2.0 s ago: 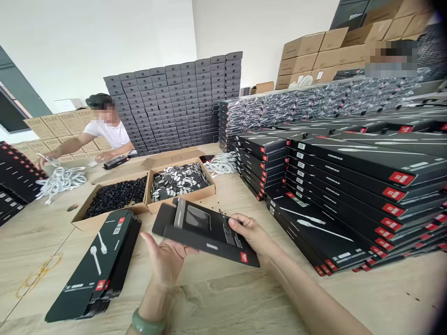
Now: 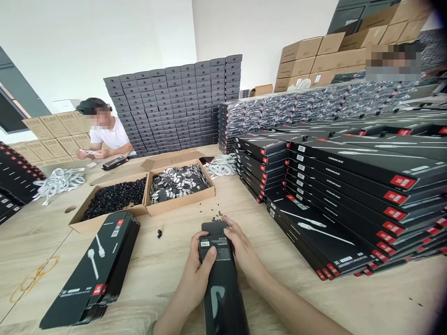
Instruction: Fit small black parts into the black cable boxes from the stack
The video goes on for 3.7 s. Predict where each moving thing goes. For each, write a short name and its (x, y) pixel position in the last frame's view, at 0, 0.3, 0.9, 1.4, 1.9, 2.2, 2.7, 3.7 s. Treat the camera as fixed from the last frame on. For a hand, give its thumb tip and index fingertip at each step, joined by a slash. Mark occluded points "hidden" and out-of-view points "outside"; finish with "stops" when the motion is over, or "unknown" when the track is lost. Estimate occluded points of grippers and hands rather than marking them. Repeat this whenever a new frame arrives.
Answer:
black cable box with window: (221, 282) (220, 289) (221, 294) (217, 293) (213, 288) (212, 267) (210, 295) (203, 286)
left hand: (213, 246)/(211, 237) (218, 252)/(217, 242) (221, 256)/(211, 243) (218, 252)/(209, 242) (204, 239)/(204, 236) (188, 230)/(183, 228) (211, 288)/(224, 260) (208, 256)/(222, 266)
right hand: (226, 225)/(218, 220) (224, 222)/(212, 228) (220, 243)/(214, 239) (221, 242)/(214, 240) (215, 240)/(218, 238) (212, 256)/(210, 236) (223, 243)/(215, 227) (223, 234)/(223, 234)

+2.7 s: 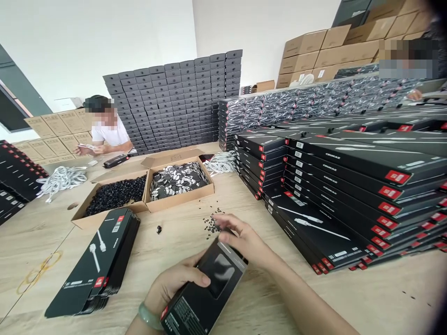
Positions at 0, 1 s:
black cable box with window: (206, 288) (201, 279)
left hand: (208, 281)/(221, 254) (206, 251)/(219, 261)
right hand: (219, 238)/(213, 223) (220, 230)/(220, 229)

